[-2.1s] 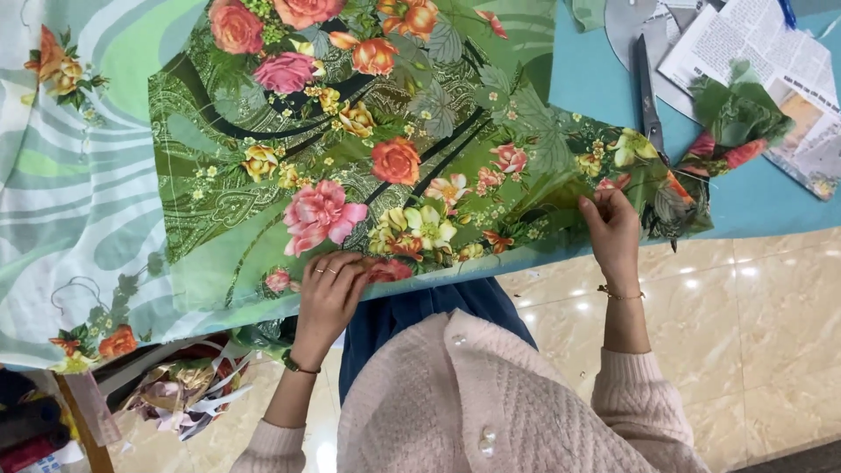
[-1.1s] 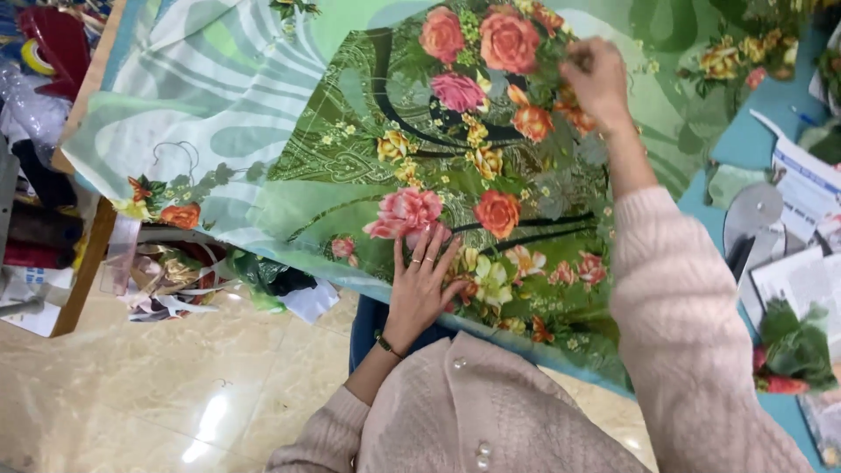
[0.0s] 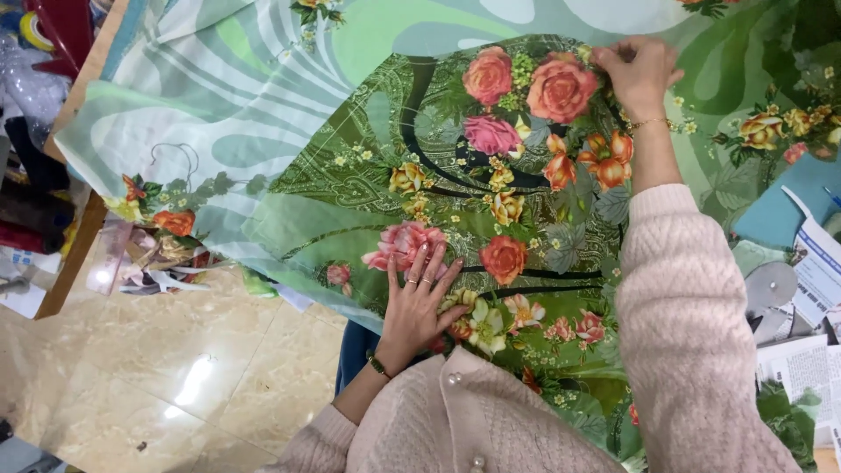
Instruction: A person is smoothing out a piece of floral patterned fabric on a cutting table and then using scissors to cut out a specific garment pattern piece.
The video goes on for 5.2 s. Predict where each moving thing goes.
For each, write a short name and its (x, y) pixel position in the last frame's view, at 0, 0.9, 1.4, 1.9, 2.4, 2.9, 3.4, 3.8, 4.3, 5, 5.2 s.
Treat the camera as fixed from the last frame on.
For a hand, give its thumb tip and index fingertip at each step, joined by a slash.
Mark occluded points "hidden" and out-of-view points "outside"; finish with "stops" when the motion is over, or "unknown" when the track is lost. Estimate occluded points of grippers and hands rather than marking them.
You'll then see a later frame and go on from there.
left hand: (472, 308)/(462, 259) (389, 74)/(379, 66) (517, 138)/(529, 109) (557, 177)/(568, 135) (580, 213)/(594, 168) (602, 247)/(623, 212) (610, 302)/(635, 271) (554, 307)/(570, 270) (552, 328)/(562, 290) (525, 369)/(522, 351) (522, 385)/(521, 369)
right hand: (594, 49)/(606, 60) (638, 103)/(644, 112) (559, 132)/(571, 104) (594, 190)/(626, 176) (644, 284)/(674, 272) (603, 384)/(622, 395) (610, 404)/(617, 405) (594, 408)/(616, 397) (635, 373)/(641, 365) (670, 276)/(667, 263) (673, 357)/(672, 342)

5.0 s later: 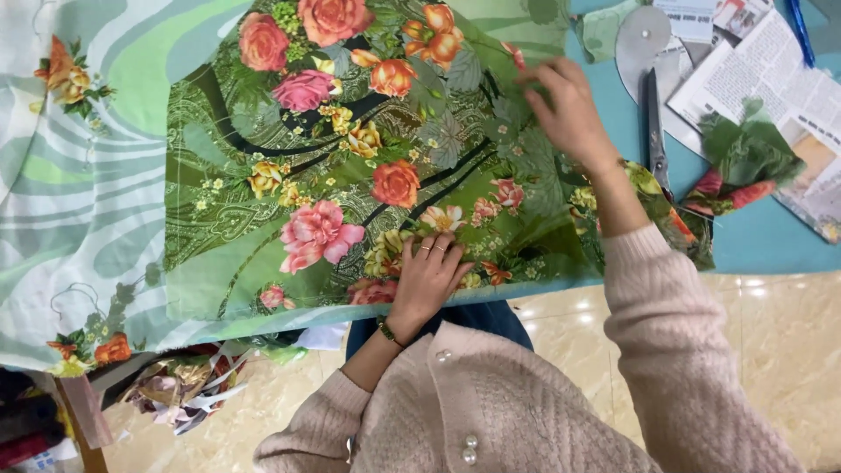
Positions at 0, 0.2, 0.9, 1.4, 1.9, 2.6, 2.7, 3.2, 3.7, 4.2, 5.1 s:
dark green floral fabric sleeve piece: (376, 145) (379, 143) (380, 152) (374, 156) (373, 158) (363, 163) stops
left hand: (473, 263)/(460, 250) (479, 277)/(471, 265) (431, 267)/(437, 255) (402, 303)/(383, 301) (444, 268)/(431, 255) (200, 290)/(164, 294) (194, 286)/(154, 292) (166, 273)/(156, 285) (332, 289)/(317, 270) (301, 297)/(287, 283) (284, 203)/(238, 190)
right hand: (527, 95)/(518, 85) (584, 161)/(576, 149) (510, 260)/(496, 256) (510, 250)/(502, 244) (444, 235)/(436, 215) stops

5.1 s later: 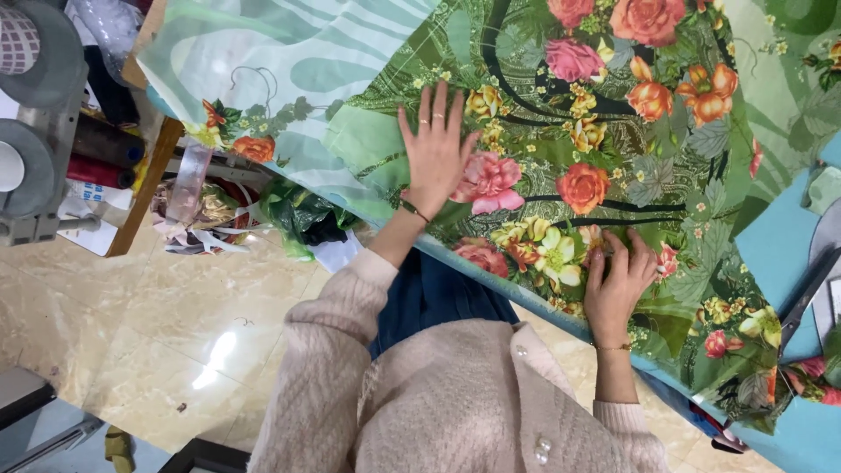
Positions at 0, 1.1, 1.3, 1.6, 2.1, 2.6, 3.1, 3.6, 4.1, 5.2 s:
dark green floral fabric sleeve piece: (586, 146) (590, 140) (591, 138) (593, 134) (583, 135) (587, 140) (594, 145) (597, 147) (597, 145) (608, 147)
left hand: (484, 129)/(459, 90) (426, 66)/(431, 48) (440, 155)/(430, 130) (438, 183)/(420, 161) (428, 187)/(410, 163) (392, 192)/(377, 176) (460, 254)/(465, 223) (446, 233)/(454, 221) (457, 238)/(461, 227) (543, 255)/(559, 216)
right hand: (600, 250)/(607, 235) (595, 245)/(607, 226) (566, 190)/(574, 168) (483, 93)/(481, 65) (490, 3)/outside (567, 214)/(578, 187) (569, 262)/(573, 243) (489, 268)/(494, 255) (505, 274)/(508, 260) (613, 233)/(625, 216)

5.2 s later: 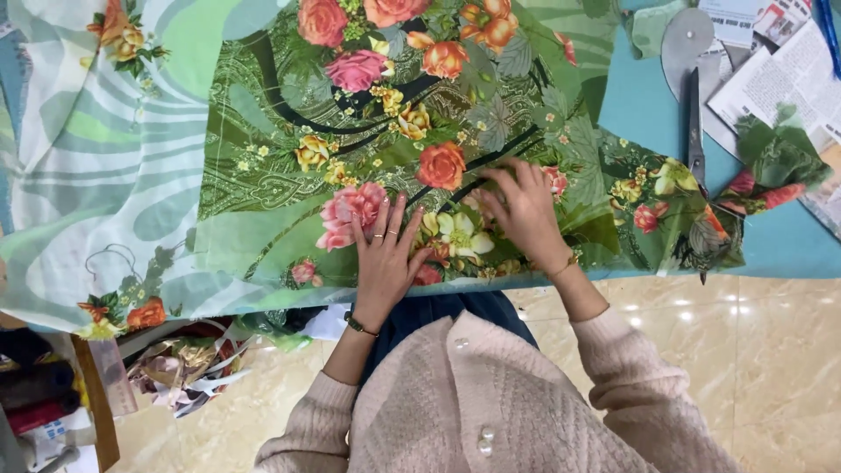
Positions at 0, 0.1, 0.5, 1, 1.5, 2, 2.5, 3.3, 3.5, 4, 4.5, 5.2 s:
left hand: (435, 248)/(425, 209) (434, 248)/(424, 208) (446, 230)/(428, 188) (457, 213)/(437, 168) (455, 210)/(436, 165) (456, 204)/(433, 157) (455, 195)/(431, 148) (416, 80)/(393, 33) (425, 150)/(403, 107) (402, 205)/(377, 165) (459, 282)/(466, 235) (399, 240)/(407, 221)
right hand: (483, 192)/(481, 172) (487, 170)/(486, 152) (479, 16)/(478, 5) outside outside outside outside (453, 43)/outside (508, 72)/(530, 29) (545, 121)/(567, 83) (621, 227)/(633, 213) (614, 239)/(622, 251)

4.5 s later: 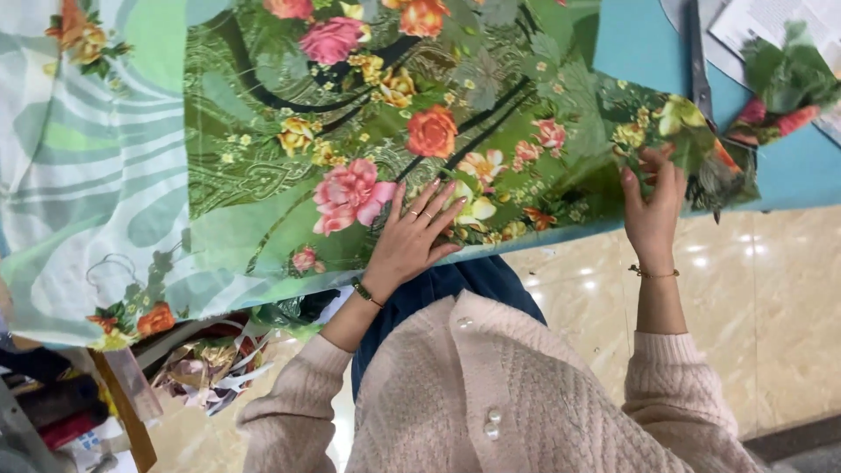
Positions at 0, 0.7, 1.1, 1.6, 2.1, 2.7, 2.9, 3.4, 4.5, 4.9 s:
left hand: (464, 248)/(465, 198) (398, 213)/(402, 191) (454, 262)/(460, 212) (445, 191)/(455, 151) (471, 214)/(474, 165) (530, 246)/(548, 200) (551, 250)/(572, 204) (572, 248)/(592, 200) (466, 250)/(465, 225) (470, 239)/(456, 228)
right hand: (627, 171)/(639, 155) (620, 186)/(631, 197) (622, 184)/(638, 171) (465, 221)/(453, 218) (548, 215)/(538, 202) (600, 183)/(598, 170) (628, 183)/(635, 166) (605, 143)/(623, 140) (533, 177)/(520, 171) (489, 226)/(480, 212)

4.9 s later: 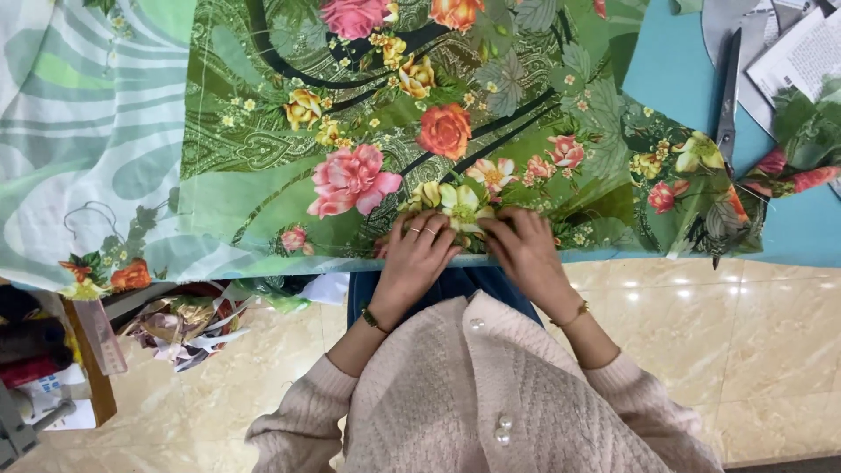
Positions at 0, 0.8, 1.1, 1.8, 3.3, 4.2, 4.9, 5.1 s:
dark green floral fabric sleeve piece: (427, 87) (426, 87) (425, 85) (422, 86) (374, 110) (367, 110) (377, 105) (380, 104)
left hand: (466, 247)/(453, 233) (522, 241)/(525, 190) (524, 238)/(525, 186) (481, 201)/(449, 156) (148, 238)/(128, 238) (178, 234)/(156, 232) (276, 255)/(286, 238) (274, 253)/(282, 241)
right hand: (488, 237)/(481, 222) outside outside (431, 62)/(435, 25) (237, 260)/(218, 253) (272, 235)/(257, 223) (315, 219)/(294, 213) (318, 253)/(299, 250)

